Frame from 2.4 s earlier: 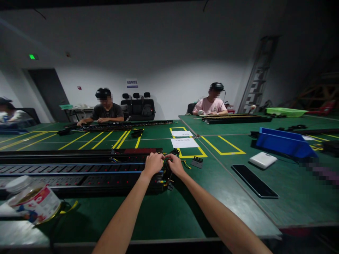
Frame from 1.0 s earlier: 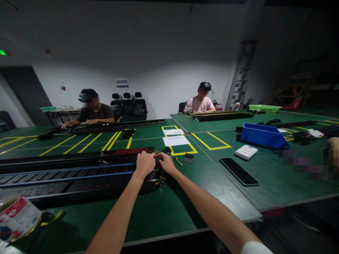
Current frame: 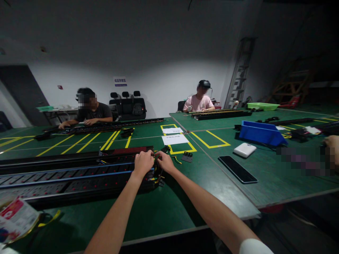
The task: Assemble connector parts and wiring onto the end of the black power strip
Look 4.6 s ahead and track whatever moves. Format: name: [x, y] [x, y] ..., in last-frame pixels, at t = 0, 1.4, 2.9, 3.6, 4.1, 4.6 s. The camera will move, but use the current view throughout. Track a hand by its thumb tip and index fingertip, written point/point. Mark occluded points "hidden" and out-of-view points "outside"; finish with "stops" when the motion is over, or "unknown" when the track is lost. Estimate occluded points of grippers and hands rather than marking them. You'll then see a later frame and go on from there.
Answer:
right hand: [158, 160]/[154, 156] [159, 160]/[153, 157] [167, 151]/[164, 148] [191, 145]/[189, 145] [164, 153]/[164, 145] [162, 157]/[162, 152]

